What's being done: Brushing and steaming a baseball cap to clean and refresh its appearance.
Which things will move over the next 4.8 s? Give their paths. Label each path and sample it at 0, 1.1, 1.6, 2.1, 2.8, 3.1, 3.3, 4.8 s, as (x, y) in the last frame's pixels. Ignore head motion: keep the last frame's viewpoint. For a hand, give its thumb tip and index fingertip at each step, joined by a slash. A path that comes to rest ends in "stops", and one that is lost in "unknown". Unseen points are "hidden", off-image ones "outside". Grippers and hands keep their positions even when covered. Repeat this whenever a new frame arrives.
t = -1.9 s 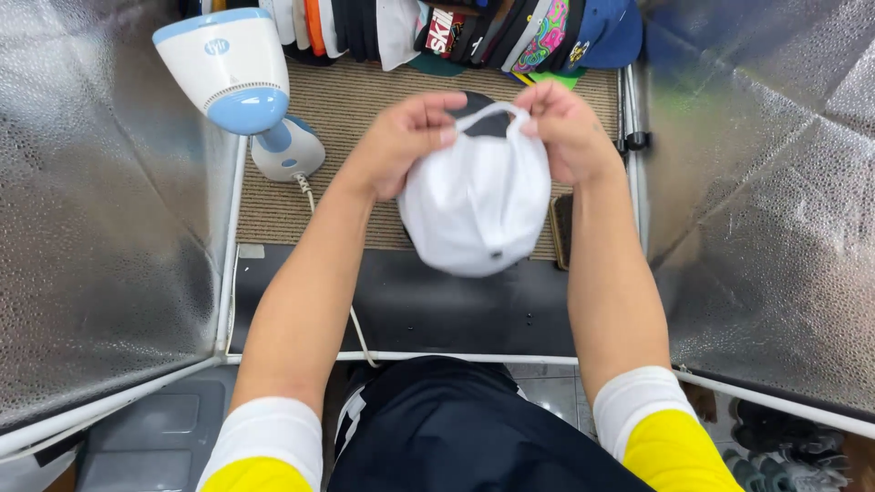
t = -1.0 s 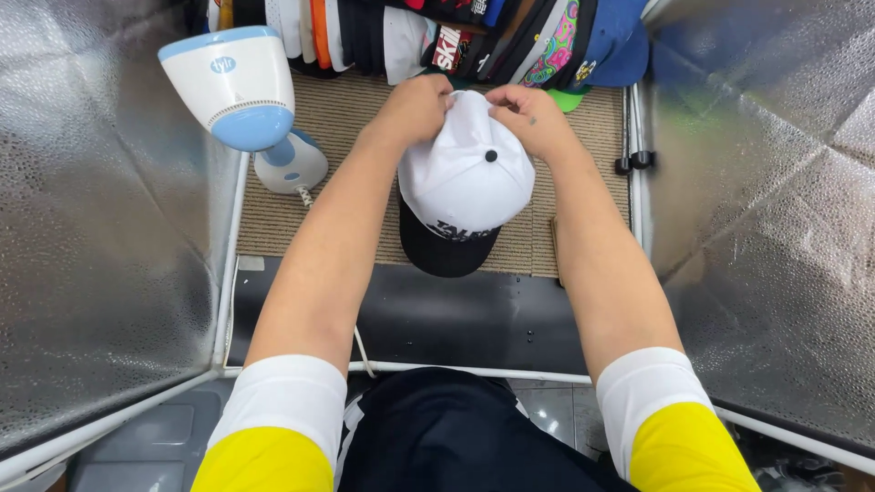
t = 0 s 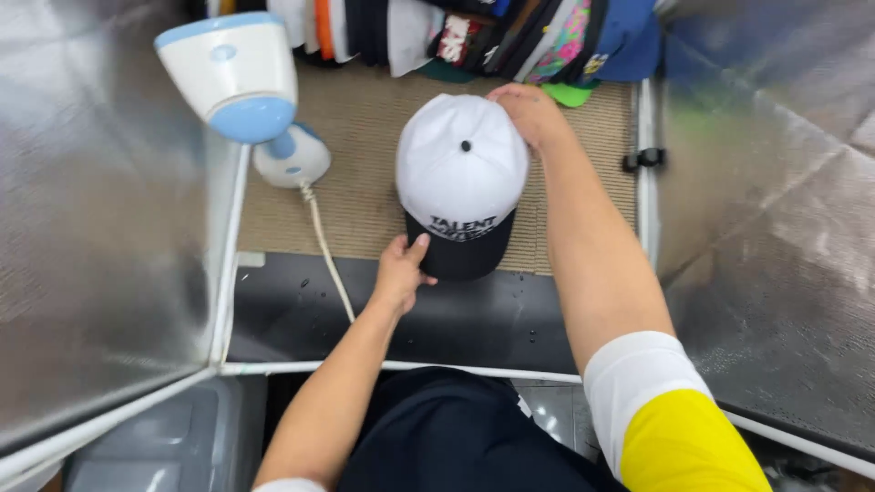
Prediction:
white baseball cap with black brim: (462, 183) (456, 185) (457, 187) (459, 187) (469, 141) (468, 174) (466, 182) (473, 181)
left hand: (425, 235)/(413, 233) (411, 232)/(411, 239) (415, 236)/(414, 242) (415, 237)/(407, 240) (435, 67)/(440, 71) (441, 104)/(447, 107) (438, 117)/(447, 120) (432, 240)/(405, 217)
right hand: (492, 101)/(486, 101) (509, 171)/(513, 163) (493, 111)/(492, 113) (508, 113)/(498, 113) (510, 57)/(509, 60) (504, 103)/(495, 96) (497, 112)/(489, 109) (572, 267)/(603, 255)

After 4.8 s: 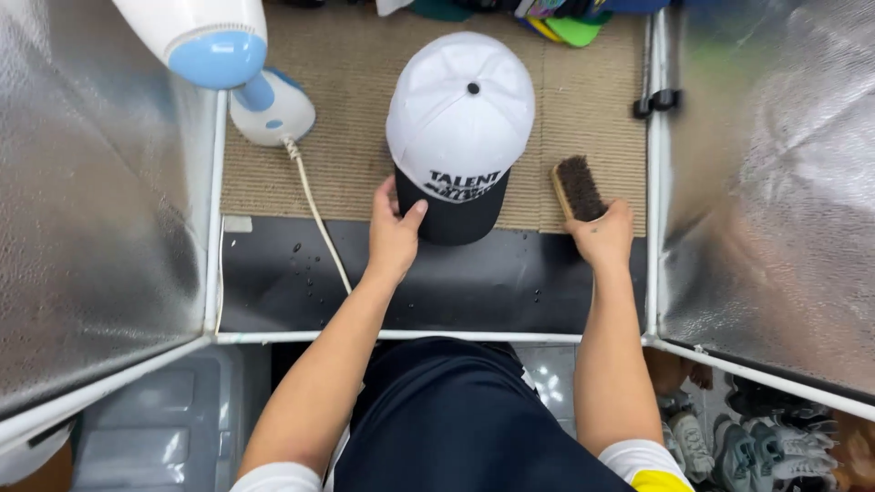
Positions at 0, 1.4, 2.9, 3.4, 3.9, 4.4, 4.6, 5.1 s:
white baseball cap with black brim: (459, 135) (451, 142) (452, 141) (453, 142) (450, 142) (452, 145) (450, 142) (450, 154)
wooden bristle brush: (580, 194) (544, 90) (540, 123) (501, 55) (533, 137) (461, 76) (454, 70) (374, 65)
left hand: (420, 203)/(390, 180) (468, 194)/(462, 147) (468, 190)/(459, 148) (470, 191)/(462, 151) (467, 193)/(458, 151) (492, 113)/(454, 56) (443, 110)/(452, 57) (385, 74)/(365, 43)
right hand: (570, 223)/(603, 209) (540, 91)/(547, 74) (540, 132)/(562, 102) (509, 72)/(512, 44) (532, 139)/(544, 132) (438, 177)/(482, 105) (458, 167)/(484, 128) (498, 137)/(527, 109)

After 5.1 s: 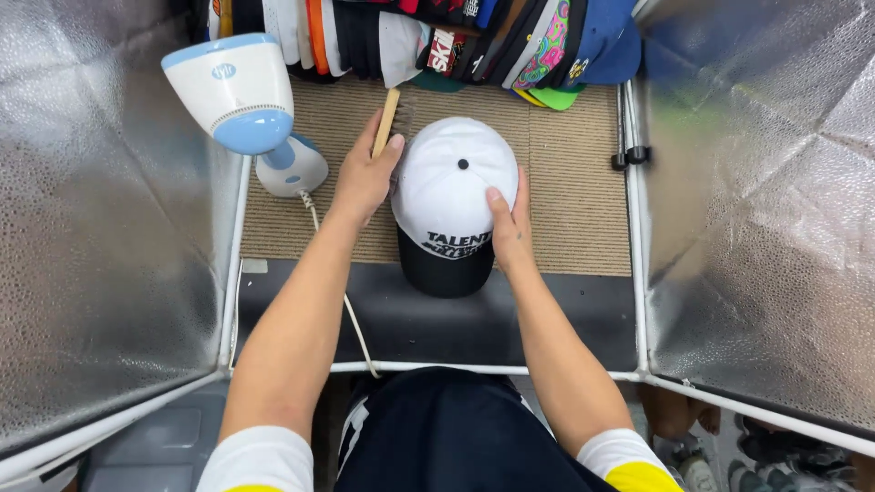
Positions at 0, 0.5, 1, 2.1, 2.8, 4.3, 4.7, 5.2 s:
wooden bristle brush: (388, 128) (458, 104) (437, 113) (482, 96) (486, 153) (387, 172) (385, 177) (409, 123)
left hand: (398, 136)/(381, 110) (475, 118)/(443, 99) (453, 111)/(430, 110) (481, 113)/(468, 91) (483, 182)/(487, 141) (398, 170)/(381, 147) (396, 183)/(376, 160) (408, 133)/(405, 109)
right hand: (494, 190)/(521, 165) (431, 224)/(449, 191) (431, 228)/(448, 191) (452, 219)/(473, 191) (450, 222)/(474, 192) (451, 223)/(474, 192) (449, 224)/(482, 190) (451, 225)/(484, 196)

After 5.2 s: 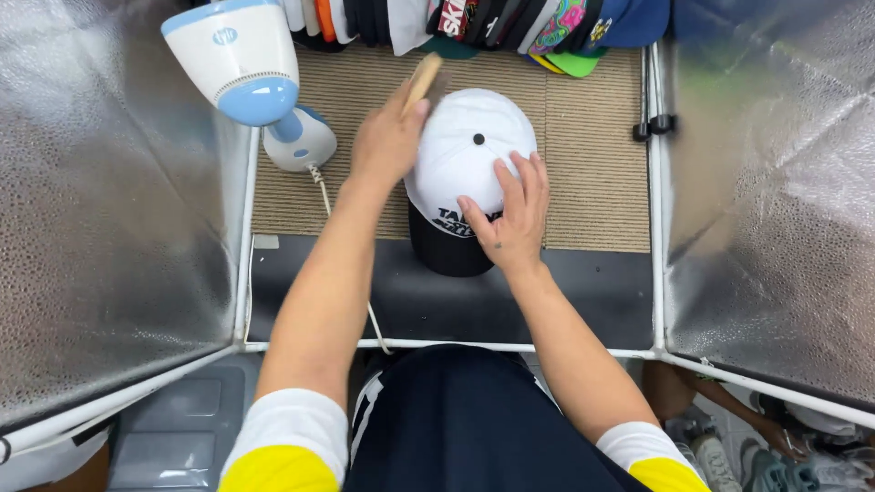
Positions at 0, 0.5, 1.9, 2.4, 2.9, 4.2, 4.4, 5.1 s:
wooden bristle brush: (420, 90) (387, 169) (451, 110) (431, 129) (425, 146) (527, 199) (436, 235) (421, 268)
left hand: (419, 101)/(415, 75) (396, 170)/(380, 162) (490, 230)/(459, 195) (487, 230)/(457, 198) (486, 231)/(455, 200) (448, 156)/(457, 137) (463, 138)/(476, 117) (461, 137)/(473, 122)
right hand: (463, 198)/(498, 167) (458, 201)/(493, 166) (461, 145)/(450, 103) (437, 153)/(426, 129) (432, 170)/(425, 145) (519, 217)/(545, 184) (442, 260)/(435, 228) (426, 291)/(421, 263)

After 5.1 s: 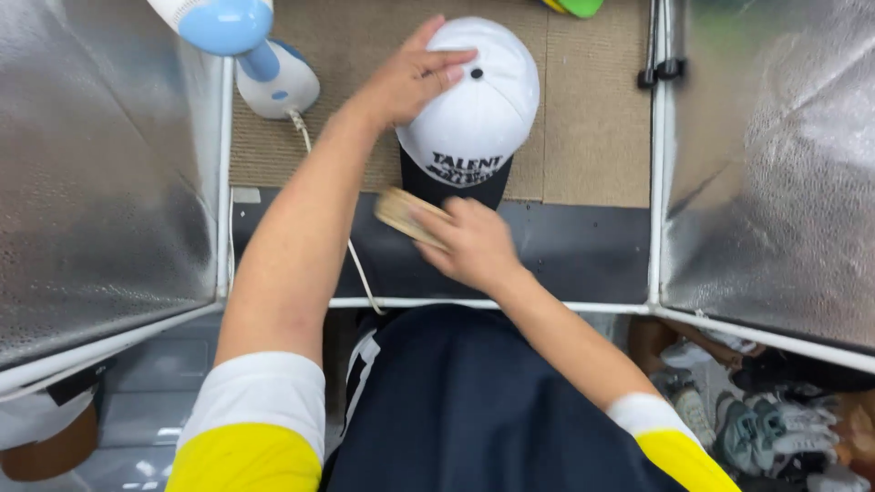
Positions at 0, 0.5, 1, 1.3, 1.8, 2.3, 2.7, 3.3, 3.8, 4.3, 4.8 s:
wooden bristle brush: (414, 219) (495, 209) (427, 192) (503, 201) (532, 177) (468, 155) (553, 133) (544, 63) (514, 68) (535, 130) (537, 68)
left hand: (458, 72)/(471, 56) (455, 68)/(469, 50) (458, 74)/(473, 56) (460, 71)/(473, 55) (455, 71)/(469, 54) (455, 69)/(470, 43) (443, 61)/(442, 26) (463, 140)/(427, 88) stops
right hand: (420, 242)/(414, 213) (499, 233)/(511, 191) (432, 222)/(441, 172) (510, 221)/(512, 186) (548, 193)/(548, 160) (467, 187)/(494, 127) (541, 155)/(579, 128) (547, 72)/(565, 45) (504, 104)/(520, 59) (536, 101)/(537, 98) (537, 58)/(539, 55)

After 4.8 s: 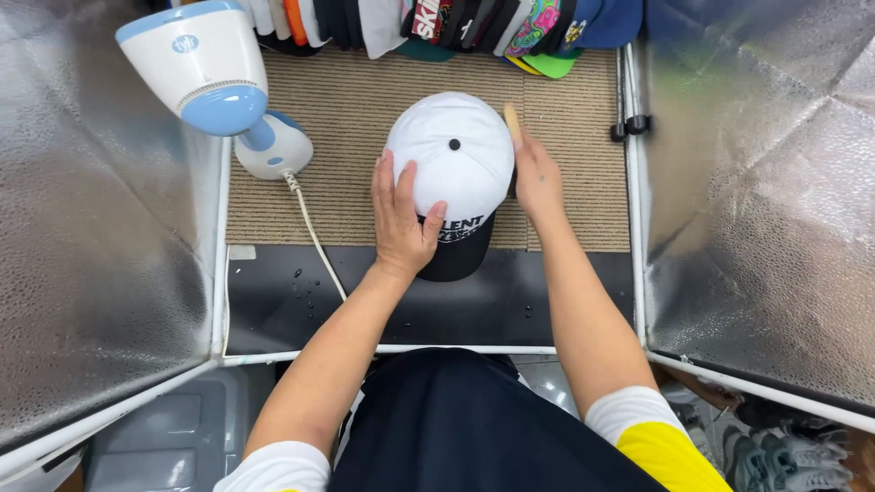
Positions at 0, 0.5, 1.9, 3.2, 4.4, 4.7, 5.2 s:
wooden bristle brush: (514, 137) (462, 109) (465, 67) (389, 105) (355, 188) (473, 160) (516, 80)
left hand: (443, 206)/(412, 162) (501, 143)/(460, 96) (477, 86)/(459, 72) (394, 128)/(379, 103) (378, 210)/(333, 180) (490, 227)/(462, 177) (479, 221)/(469, 201)
right hand: (512, 131)/(515, 124) (453, 165)/(487, 128) (442, 198)/(453, 177) (439, 199)/(449, 177) (459, 189)/(467, 176) (457, 183)/(478, 142) (512, 94)/(514, 74)

